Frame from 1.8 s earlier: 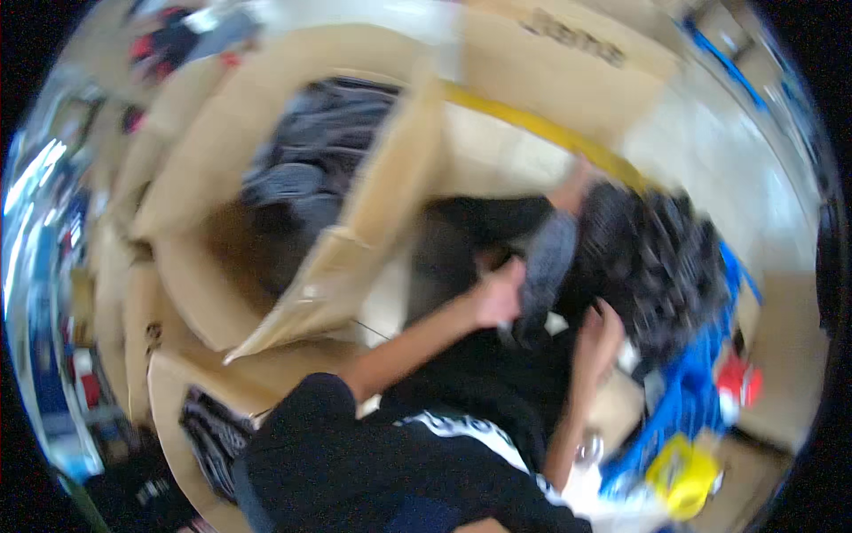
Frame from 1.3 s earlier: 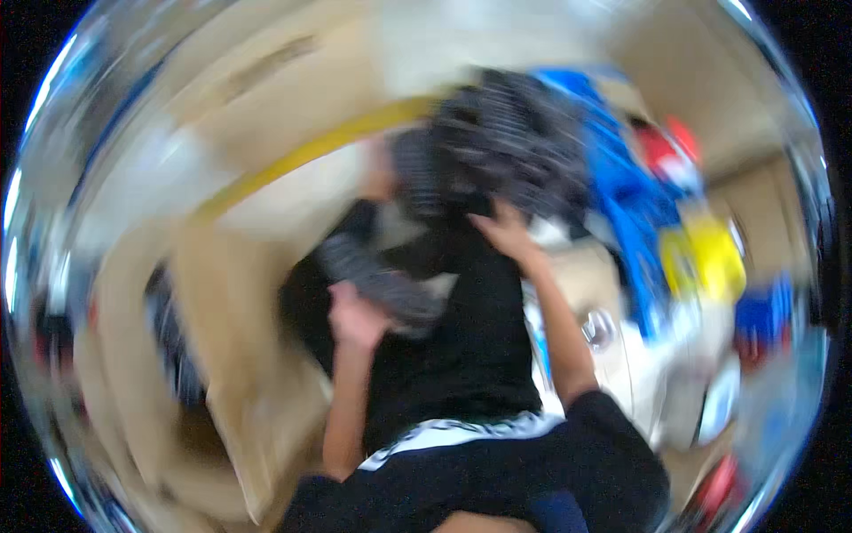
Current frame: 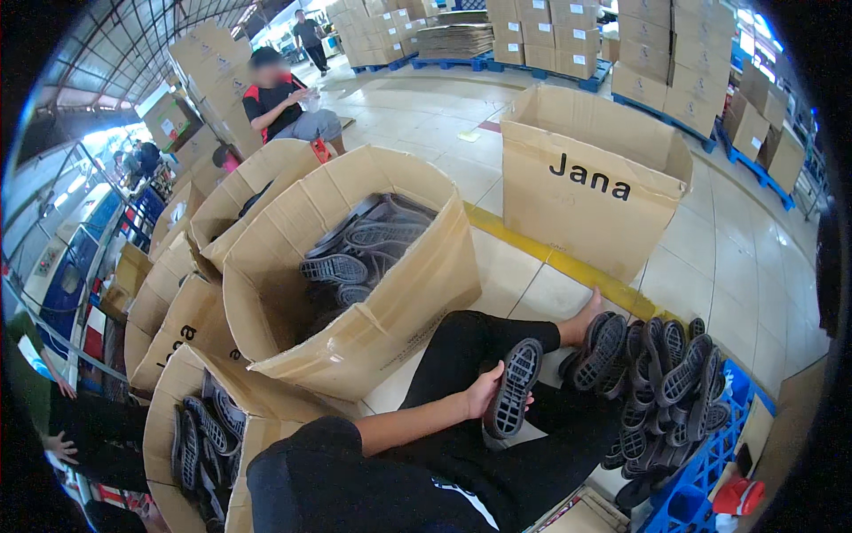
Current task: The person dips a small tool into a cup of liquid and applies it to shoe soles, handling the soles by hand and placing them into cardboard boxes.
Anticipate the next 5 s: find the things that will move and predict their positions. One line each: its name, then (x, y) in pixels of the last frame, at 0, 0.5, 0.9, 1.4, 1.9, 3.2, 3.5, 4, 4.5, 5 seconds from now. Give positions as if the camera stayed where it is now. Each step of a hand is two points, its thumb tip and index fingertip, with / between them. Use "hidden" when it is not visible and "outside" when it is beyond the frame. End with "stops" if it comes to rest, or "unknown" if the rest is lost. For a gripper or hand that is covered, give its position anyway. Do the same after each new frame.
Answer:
dark rubber shoe sole: (513, 392) (514, 373) (525, 261) (507, 276) (565, 303) (542, 350) (551, 396) (536, 398) stops
small swab applicator tool: hidden hidden (647, 488) (570, 431) (576, 434) (605, 460) (612, 532) outside outside outside
left hand: (504, 361)/(531, 382) (495, 338)/(533, 360) (460, 216)/(562, 231) (414, 198)/(544, 210) (430, 236)/(507, 204) (505, 322)/(569, 340) (529, 364)/(564, 387) (523, 367)/(551, 391) stops
right hand: (659, 475)/(662, 470) outside (639, 496)/(643, 490) (571, 437)/(572, 428) (580, 434)/(579, 423) (606, 475)/(599, 473) outside/(603, 529) outside outside outside

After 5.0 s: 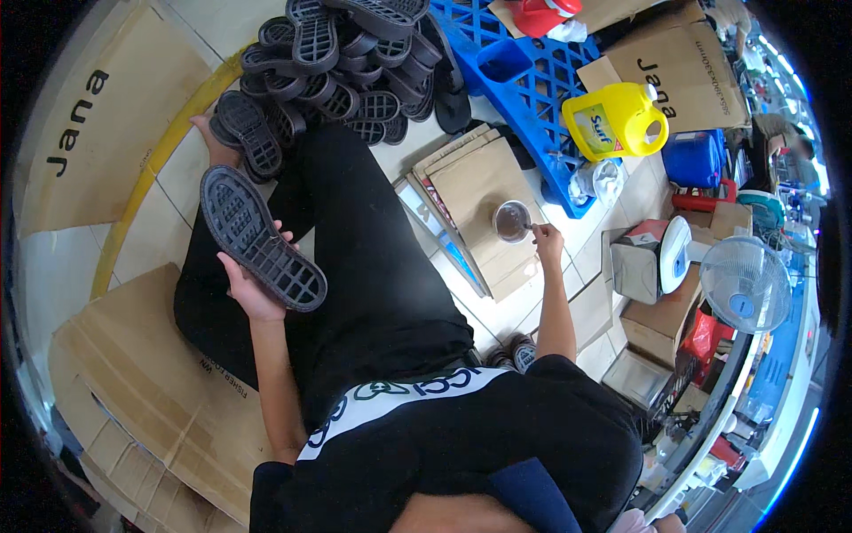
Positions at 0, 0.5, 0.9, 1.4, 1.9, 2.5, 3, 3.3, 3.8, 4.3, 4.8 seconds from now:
dark rubber shoe sole: (261, 239) (265, 235) (263, 234) (263, 238) (261, 246) (258, 244) (259, 238) (256, 247) (239, 250) (232, 251) (243, 247)
small swab applicator tool: (531, 228) (538, 240) (542, 231) (542, 246) (543, 234) (211, 186) (219, 172) (217, 195) (222, 265) (282, 306) (213, 195)
left hand: (220, 253)/(259, 215) (221, 250)/(261, 214) (221, 250)/(263, 213) (221, 253)/(263, 216) (229, 248)/(279, 218) (221, 258)/(264, 218) (228, 251)/(271, 217) (225, 256)/(267, 225) (207, 263)/(238, 230) (200, 268)/(235, 227) (208, 260)/(246, 222)
right hand: (535, 226)/(536, 230) (544, 236)/(544, 242) (548, 232)/(547, 239) (544, 242)/(545, 249) (562, 237)/(558, 236) (230, 175)/(233, 190) (234, 161)/(237, 175) (221, 184)/(234, 193) (233, 258)/(235, 250) (294, 301)/(293, 289) (237, 196)/(232, 182)

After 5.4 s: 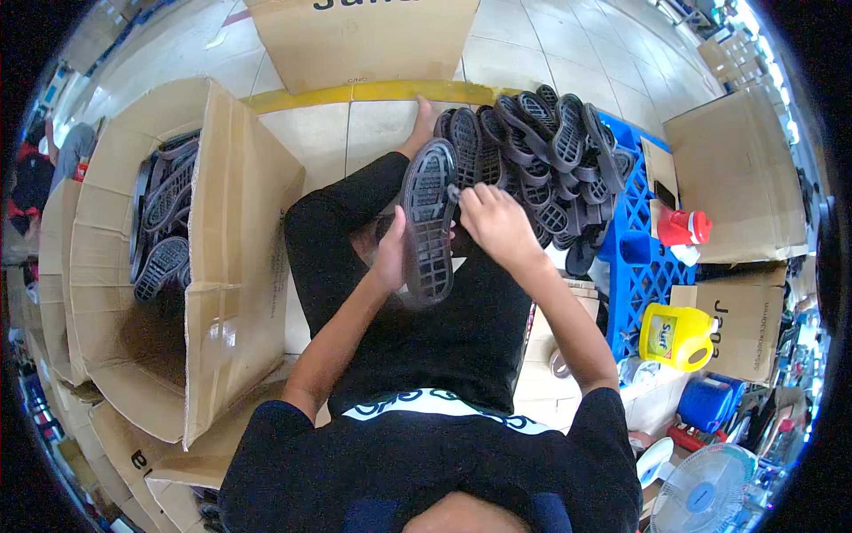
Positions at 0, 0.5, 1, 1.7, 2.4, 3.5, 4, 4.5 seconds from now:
dark rubber shoe sole: (429, 221) (410, 208) (418, 211) (410, 218) (445, 173) (467, 155) stops
small swab applicator tool: (457, 195) (440, 276) (410, 215) (426, 244) (525, 223) (535, 237) (532, 424) hidden
left hand: (396, 203)/(445, 212) (374, 199)/(424, 197) (378, 199)/(425, 199) (375, 199)/(424, 202) (427, 153)/(466, 164) (412, 165)/(409, 165) (396, 248)/(392, 252) (412, 239)/(395, 239)
right hand: (468, 210)/(474, 205) (458, 291)/(458, 280) (434, 241)/(429, 227) (449, 270)/(442, 258) (530, 238)/(523, 236) (539, 258)/(534, 255) (529, 421)/(526, 416) (509, 326)/(503, 328)

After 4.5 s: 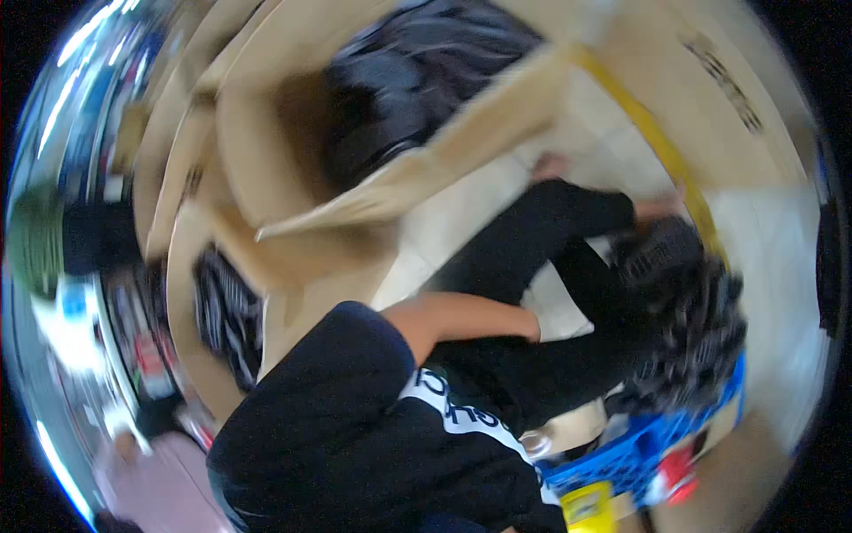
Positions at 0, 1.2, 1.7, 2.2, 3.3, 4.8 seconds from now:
small swab applicator tool: hidden (551, 460) (526, 449) (539, 434) (545, 454) (550, 427)
left hand: (567, 243)/(555, 227) (493, 306)/(492, 301) (491, 289)/(491, 286) (494, 292)/(493, 288) (487, 286)/(493, 285) (508, 301)/(494, 283)
right hand: (548, 364)/(543, 358) (547, 461)/(547, 455) (524, 446)/(526, 441) (536, 436)/(542, 434) (542, 457)/(542, 454) (545, 430)/(544, 425)

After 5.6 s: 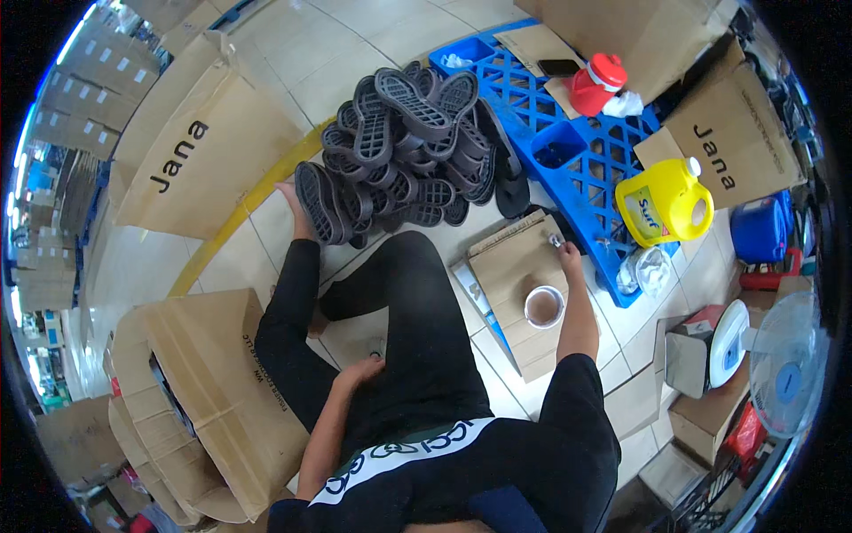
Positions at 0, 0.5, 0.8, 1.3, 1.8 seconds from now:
small swab applicator tool: (556, 243) (534, 247) (555, 275) (541, 299) (400, 260)
left hand: (380, 366)/(380, 366) (378, 364)/(382, 365) (379, 357)/(377, 360) (313, 346)/(316, 329) (154, 361)/(166, 353)
right hand: (559, 244)/(559, 245) (539, 248)/(540, 248) (564, 279)/(562, 273) (541, 302)/(534, 295) (414, 268)/(406, 266)

